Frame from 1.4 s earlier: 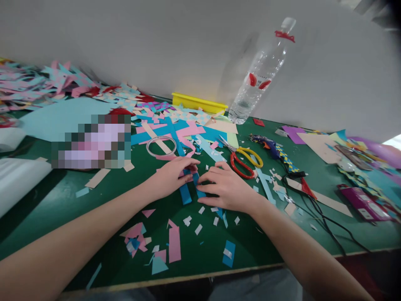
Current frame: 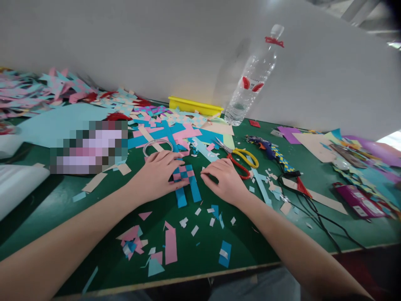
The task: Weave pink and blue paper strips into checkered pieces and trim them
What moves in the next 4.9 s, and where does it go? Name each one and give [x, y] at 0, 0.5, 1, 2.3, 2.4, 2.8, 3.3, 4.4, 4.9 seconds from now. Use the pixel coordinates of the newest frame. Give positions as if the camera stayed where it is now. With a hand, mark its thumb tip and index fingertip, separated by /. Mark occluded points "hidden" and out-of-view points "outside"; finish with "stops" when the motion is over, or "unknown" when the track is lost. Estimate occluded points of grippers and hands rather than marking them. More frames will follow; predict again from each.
pink and blue woven paper piece: [185, 176] [185, 175] [183, 169] [182, 183] [182, 183] [182, 183] [181, 177] [178, 177] [184, 169]
left hand: [188, 181]/[187, 165] [189, 183]/[186, 166] [184, 164]/[183, 157] [188, 170]/[190, 165] [188, 171]/[191, 167] [187, 170]/[189, 168] [185, 167]/[186, 154] [186, 167]/[185, 160] [182, 163]/[182, 155]
right hand: [204, 176]/[202, 177] [200, 175]/[199, 163] [191, 164]/[189, 152] [190, 177]/[188, 180] [190, 177]/[188, 181] [191, 175]/[189, 181] [189, 180]/[188, 182] [191, 175]/[189, 172] [196, 169]/[196, 174]

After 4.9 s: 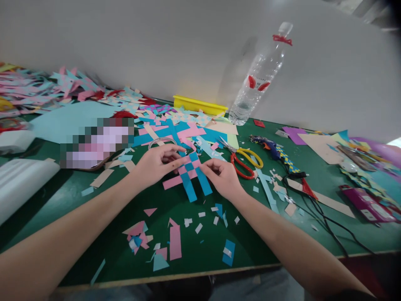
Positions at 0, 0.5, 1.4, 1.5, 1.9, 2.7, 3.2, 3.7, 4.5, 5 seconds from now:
pink and blue woven paper piece: [189, 166] [194, 168] [196, 166] [196, 166] [197, 170] [197, 177] [196, 180] [198, 184] [197, 188] [196, 188]
left hand: [188, 161]/[187, 153] [188, 163]/[186, 158] [189, 161]/[186, 151] [189, 161]/[186, 152] [189, 165]/[188, 149] [192, 167]/[191, 163] [192, 168]/[191, 166] stops
right hand: [201, 166]/[201, 172] [202, 165]/[201, 173] [206, 161]/[205, 170] [205, 162]/[205, 172] [201, 167]/[200, 173] [197, 174]/[197, 178] [196, 174]/[195, 174] [196, 175]/[196, 173] [195, 174]/[195, 179] [196, 174]/[196, 179]

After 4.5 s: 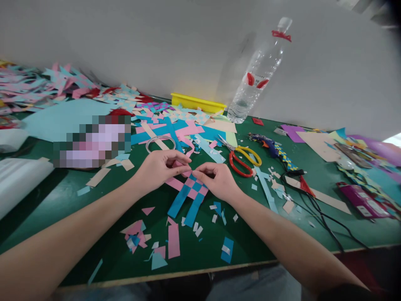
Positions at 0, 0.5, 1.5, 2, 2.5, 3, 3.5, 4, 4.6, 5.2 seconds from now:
pink and blue woven paper piece: [195, 186] [195, 187] [195, 188] [193, 184] [192, 182] [189, 164] [195, 165] [190, 175] [189, 179] [190, 179]
bent pink paper strip: [188, 145] [188, 145] [188, 145] [188, 145] [188, 145] [188, 145] [188, 145] [188, 145] [188, 145] [180, 160]
left hand: [193, 167]/[191, 163] [191, 168]/[190, 163] [192, 171]/[192, 164] [189, 167]/[189, 161] [189, 164]/[188, 158] [178, 149]/[175, 146] [176, 144]/[177, 156] [189, 169]/[190, 161] [188, 165]/[189, 161] [165, 153]/[164, 152]
right hand: [193, 173]/[193, 177] [194, 173]/[194, 178] [195, 175]/[192, 178] [197, 172]/[196, 175] [195, 173]/[196, 176] [198, 166]/[200, 154] [205, 159]/[201, 153] [198, 168]/[197, 166] [198, 171]/[197, 173] [195, 177]/[193, 171]

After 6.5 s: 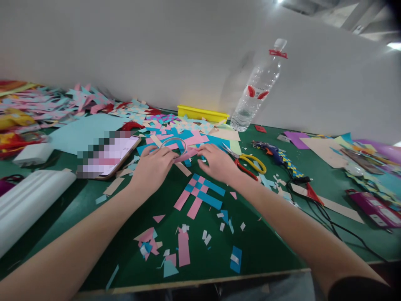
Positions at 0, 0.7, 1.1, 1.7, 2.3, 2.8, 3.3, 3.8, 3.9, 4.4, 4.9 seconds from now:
thin roll of tape: [173, 147] [177, 153] [186, 155] [187, 155] [189, 157] [190, 163] [180, 154] [167, 156] stops
bent pink paper strip: [188, 155] [203, 131] stops
left hand: [173, 159]/[179, 158] [184, 161]/[182, 159] [191, 167]/[189, 166] [188, 170]/[192, 164] [191, 172]/[195, 166] [195, 175]/[196, 172] [187, 166]/[188, 163] [192, 172]/[191, 160] [198, 183]/[198, 168] [200, 195]/[199, 176] [200, 184]/[203, 164]
right hand: [199, 160]/[197, 156] [199, 159]/[190, 151] [201, 175]/[195, 161] [202, 176]/[196, 165] [205, 172]/[201, 168] [203, 175]/[200, 173] [209, 167]/[207, 166] [219, 167]/[215, 166] [218, 167]/[214, 166] [217, 170]/[212, 162] [207, 178]/[204, 170]

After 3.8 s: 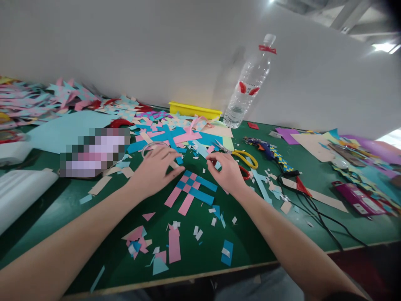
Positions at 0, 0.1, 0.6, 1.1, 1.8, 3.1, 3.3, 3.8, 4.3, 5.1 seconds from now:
pink and blue woven paper piece: [190, 183] [190, 183] [189, 184] [190, 182] [186, 160] [177, 151] [173, 148] [161, 139] [168, 143] [168, 144]
red and yellow scissors: [236, 157] [236, 157] [236, 157] [236, 157] [236, 157] [237, 149] [232, 150] [222, 164] [219, 165] [217, 163]
left hand: [182, 168]/[181, 156] [188, 179]/[189, 164] [191, 191]/[190, 173] [190, 179]/[193, 160] [184, 164]/[181, 169] [176, 154]/[173, 154] [174, 151]/[172, 147] [163, 143]/[161, 142] [172, 148]/[168, 147] [171, 149]/[166, 149]
right hand: [210, 162]/[206, 161] [209, 163]/[205, 162] [208, 165]/[203, 158] [198, 173]/[195, 166] [210, 157]/[208, 162] [231, 158]/[238, 148] [223, 161]/[227, 149] [215, 168]/[213, 158] [214, 170]/[210, 166] [213, 173]/[211, 168]

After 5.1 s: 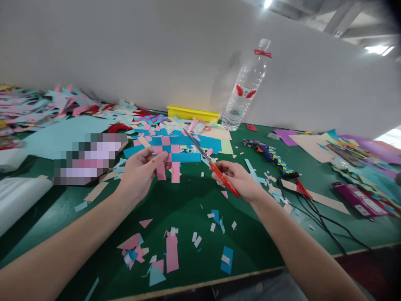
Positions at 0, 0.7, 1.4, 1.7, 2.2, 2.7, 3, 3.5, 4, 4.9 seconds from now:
pink and blue woven paper piece: [165, 149] [147, 140] [156, 145] [156, 145] [156, 145] [154, 145] [155, 147] [162, 152] [162, 159] [189, 168]
red and yellow scissors: [215, 167] [216, 173] [215, 173] [215, 172] [214, 172] [218, 165] [219, 165] [223, 163] stops
left hand: [168, 153]/[163, 154] [153, 144]/[146, 145] [162, 149]/[160, 147] [163, 148]/[160, 145] [161, 148]/[159, 144] [160, 147]/[157, 142] [161, 149]/[157, 145] [164, 153]/[156, 147] [165, 152]/[161, 148] unknown
right hand: [210, 177]/[209, 172] [211, 182]/[207, 172] [210, 183]/[207, 172] [210, 181]/[208, 177] [210, 184]/[207, 175] [212, 175]/[213, 167] [215, 177]/[218, 157] [222, 170]/[228, 158] [223, 170]/[230, 158] [195, 182]/[193, 186]

